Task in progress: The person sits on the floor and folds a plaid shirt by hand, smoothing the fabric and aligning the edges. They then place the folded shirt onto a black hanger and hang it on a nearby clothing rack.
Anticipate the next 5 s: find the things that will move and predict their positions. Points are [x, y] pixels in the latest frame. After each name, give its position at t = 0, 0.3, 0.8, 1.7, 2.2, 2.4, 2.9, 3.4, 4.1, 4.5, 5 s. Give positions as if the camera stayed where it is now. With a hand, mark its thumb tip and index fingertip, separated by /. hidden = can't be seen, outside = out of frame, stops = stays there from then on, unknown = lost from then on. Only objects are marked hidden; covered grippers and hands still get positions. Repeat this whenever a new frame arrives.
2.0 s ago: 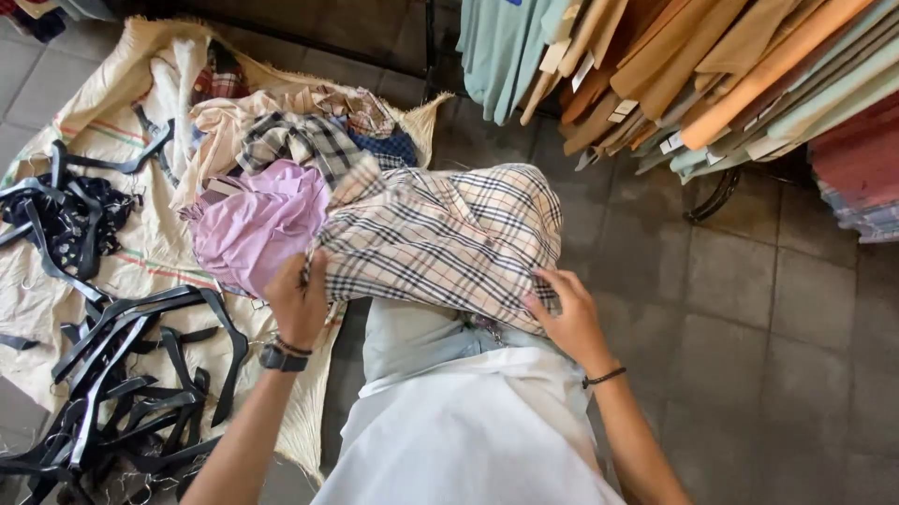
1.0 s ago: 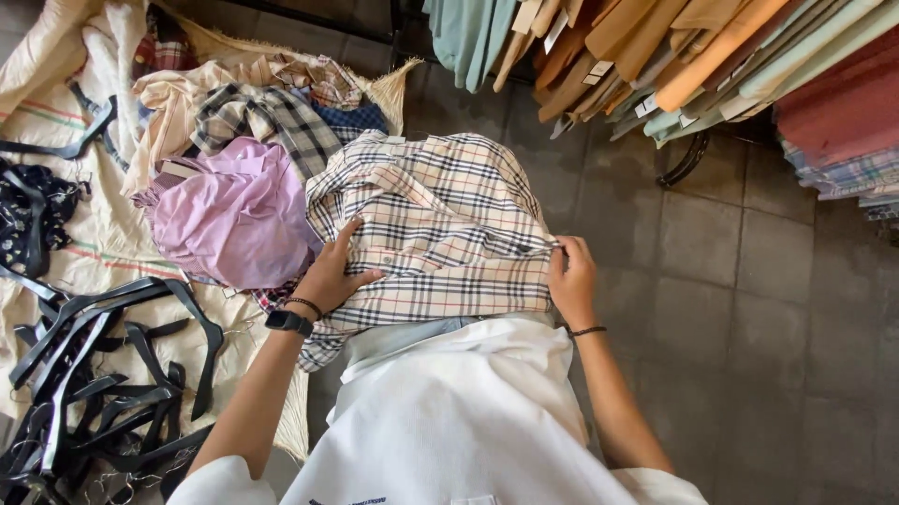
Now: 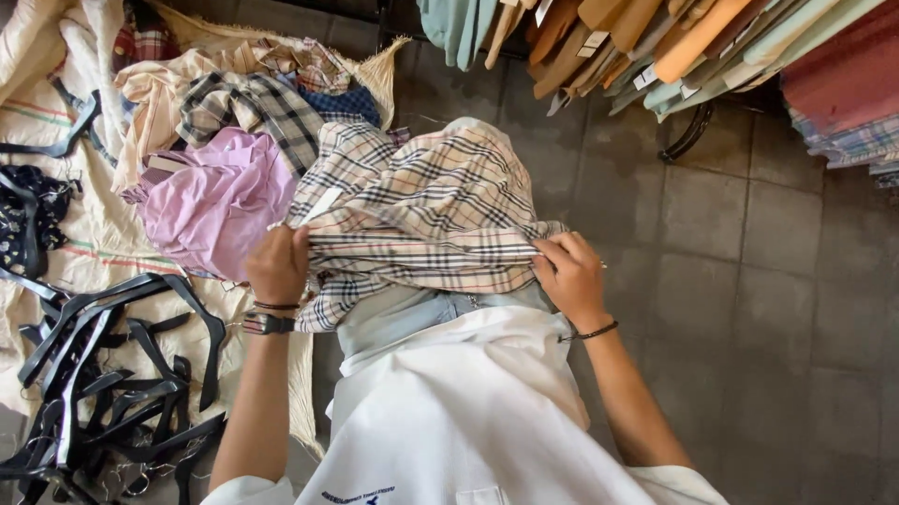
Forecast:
cream plaid shirt: [421, 217] [416, 207] [411, 199] [412, 194] [411, 195] [413, 196] [414, 198] [413, 198] [411, 200] [412, 203] [423, 201]
left hand: [308, 227]/[296, 251] [325, 237]/[319, 228] [432, 258]/[425, 258] [426, 256]/[416, 261] [428, 255]/[414, 260] [428, 257]/[414, 262] [429, 256]/[415, 263] [432, 256]/[417, 262] [430, 260]/[415, 260] [415, 259]/[399, 286] [500, 274]/[497, 270]
right hand: [533, 251]/[531, 245] [474, 275]/[470, 251] [435, 245]/[434, 245] [439, 247]/[436, 247] [432, 254]/[437, 252] [437, 252]/[438, 253] [440, 248]/[441, 249] [440, 251]/[441, 254] [441, 249]/[440, 246] [472, 279]/[471, 251] [520, 277]/[522, 260]

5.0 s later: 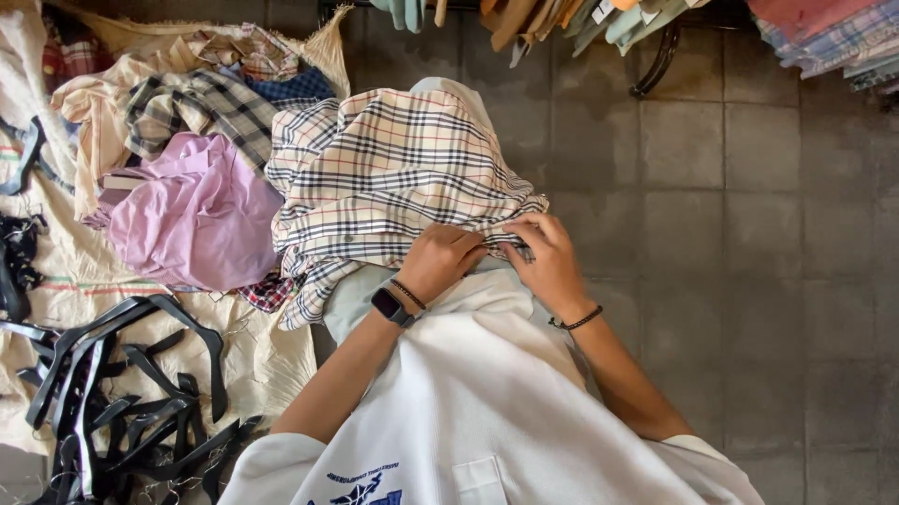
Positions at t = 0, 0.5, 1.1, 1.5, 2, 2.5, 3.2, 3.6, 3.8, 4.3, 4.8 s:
cream plaid shirt: [393, 182] [395, 186] [391, 183] [396, 192] [413, 209] [390, 195] [377, 187] [368, 198] [359, 221] [384, 236] [344, 242]
left hand: [482, 247]/[479, 243] [477, 237]/[478, 234] [450, 210]/[456, 210] [406, 163]/[398, 148] [315, 246]/[316, 254] [307, 192]/[294, 200] [295, 155]/[261, 144] [293, 306]/[289, 305] [255, 332]/[240, 339] [342, 354]/[358, 359] [269, 318]/[276, 325]
right hand: [504, 247]/[502, 229] [478, 246]/[483, 237] [476, 240]/[475, 235] [510, 280]/[514, 278] [486, 139]/[479, 120] [436, 139]/[422, 82] [425, 157]/[424, 121] [487, 216]/[499, 184] [508, 207]/[505, 184] [533, 175]/[534, 160] [369, 192]/[354, 172]

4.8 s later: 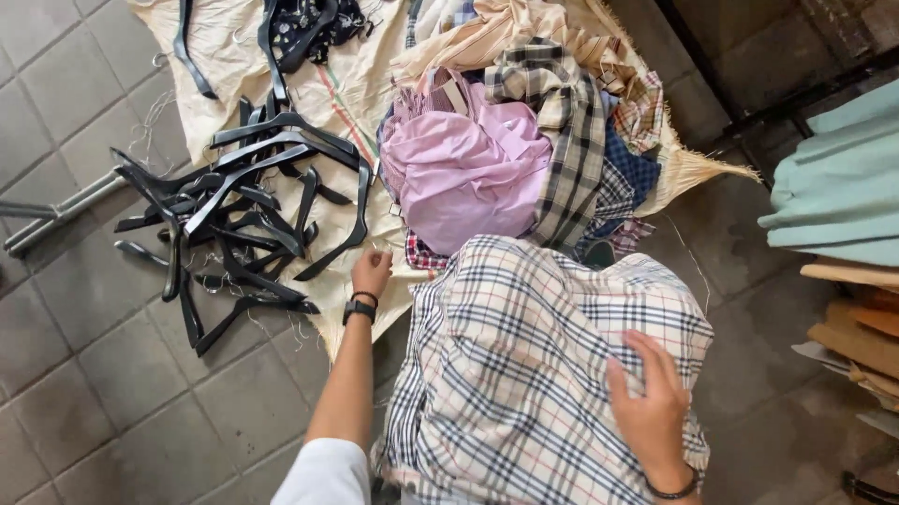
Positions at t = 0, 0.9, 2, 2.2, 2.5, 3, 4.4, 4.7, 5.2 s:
cream plaid shirt: [541, 372] [590, 327] [535, 335] [535, 335] [535, 335] [528, 353] [608, 385] [604, 362] [551, 340]
black plastic hanger: [358, 231] [343, 226] [420, 25] [483, 110] [650, 234] [638, 370] [536, 312] [533, 280] [530, 233]
left hand: [389, 253]/[385, 259] [364, 239]/[350, 235] [406, 79]/[369, 53] [457, 106]/[437, 78] [464, 134]/[464, 124] [452, 203]/[448, 191] [487, 196]/[507, 184] [482, 248]/[492, 217] [416, 319]/[419, 288]
right hand: [611, 367]/[625, 340] [560, 384]/[563, 382] [463, 239]/[484, 156] [490, 241]/[527, 164] [610, 315]/[636, 260] [623, 427]/[630, 381] [531, 360]/[533, 321] [505, 331]/[515, 284] [456, 288]/[492, 259]

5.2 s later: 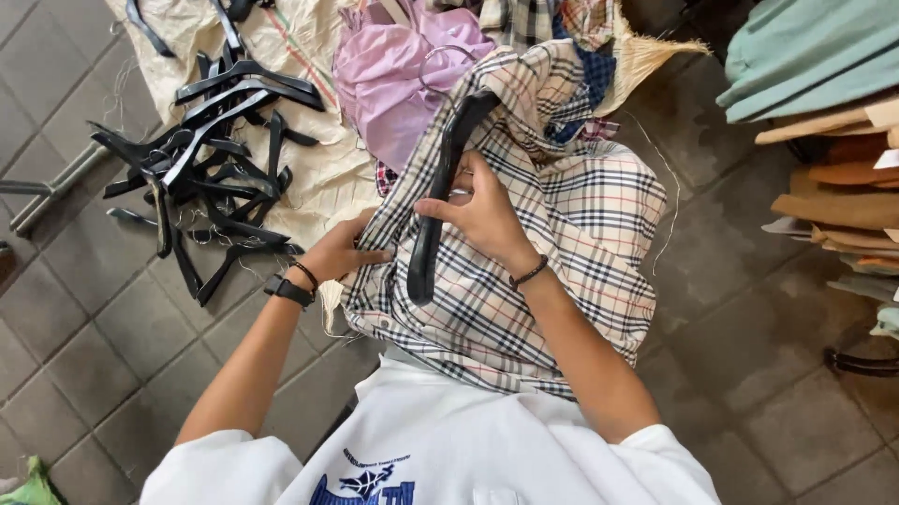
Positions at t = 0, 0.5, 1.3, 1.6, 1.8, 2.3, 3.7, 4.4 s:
cream plaid shirt: [513, 245] [507, 257] [503, 263] [505, 266] [498, 256] [505, 246] [507, 237] [509, 208]
black plastic hanger: [461, 126] [422, 160] [432, 157] [438, 156] [421, 153] [392, 149] hidden [342, 181]
left hand: [392, 250]/[393, 223] [381, 299]/[402, 294] [409, 261]/[413, 252] [414, 260]/[412, 241] [408, 252]/[407, 243] [404, 231]/[395, 206] [398, 184]/[401, 192] [383, 188]/[387, 183]
right hand: [415, 204]/[448, 175] [401, 218]/[407, 188] [484, 154]/[508, 98] [509, 126]/[482, 86] [512, 122]/[501, 109] [432, 223]/[429, 188] [526, 168]/[507, 150] [665, 157]/[698, 114]

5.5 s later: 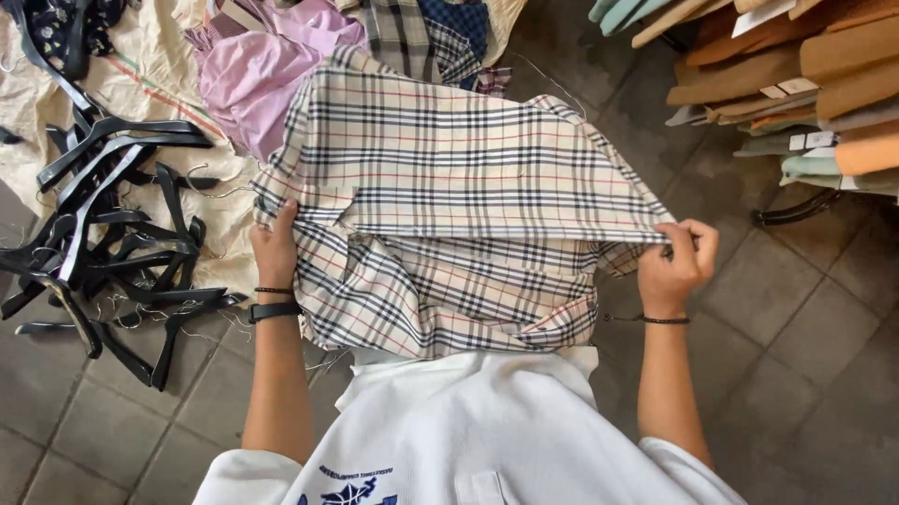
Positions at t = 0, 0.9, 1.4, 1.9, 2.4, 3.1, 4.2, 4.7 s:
cream plaid shirt: [442, 210] [512, 237] [521, 248] [515, 236] [507, 236] [498, 216] [493, 220] [486, 218]
black plastic hanger: hidden [373, 187] [377, 207] hidden hidden [359, 199] stops
left hand: [294, 205]/[293, 205] [357, 194]/[344, 196] [384, 234]/[380, 220] [371, 212]/[375, 189] [379, 234]/[377, 222] [388, 235]/[389, 226] [392, 230]/[395, 226] [389, 218]/[389, 211]
right hand: [674, 236]/[655, 229] [608, 366]/[629, 331] [747, 374]/[746, 365] [655, 283]/[655, 273] [415, 210]/[417, 204] [404, 203]/[404, 206] [403, 201]/[398, 199] [395, 205]/[385, 198]

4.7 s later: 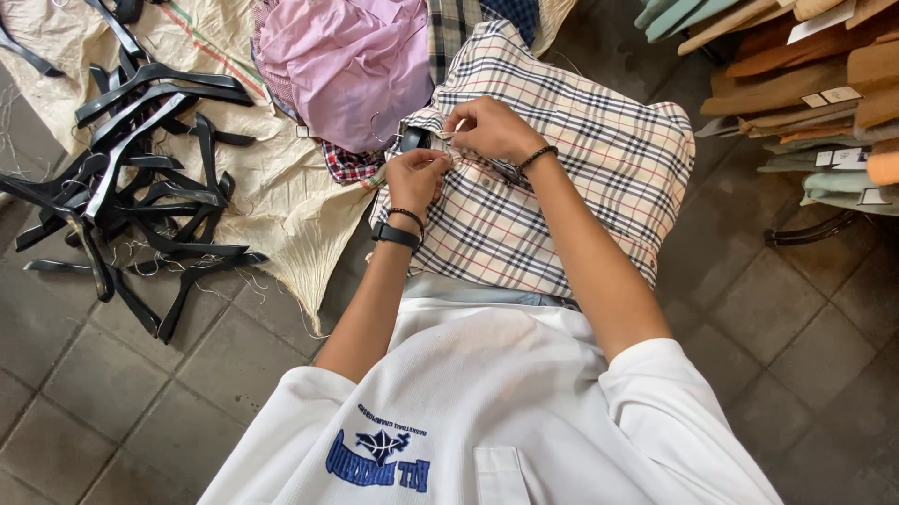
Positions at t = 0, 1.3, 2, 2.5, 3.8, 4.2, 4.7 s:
cream plaid shirt: [541, 168] [548, 166] [555, 170] [557, 169] [557, 174] [560, 174] [552, 177]
left hand: [443, 162]/[443, 157] [443, 154]/[423, 146] [447, 155]/[451, 121] [456, 141]/[458, 135] [453, 143]/[457, 138] [457, 138]/[457, 143] [441, 168]/[440, 164]
right hand: [458, 143]/[447, 138] [453, 157]/[450, 149] [458, 150]/[460, 139] [461, 142]/[461, 135] [474, 152]/[470, 147] [474, 143]/[467, 138] [505, 176]/[499, 161]

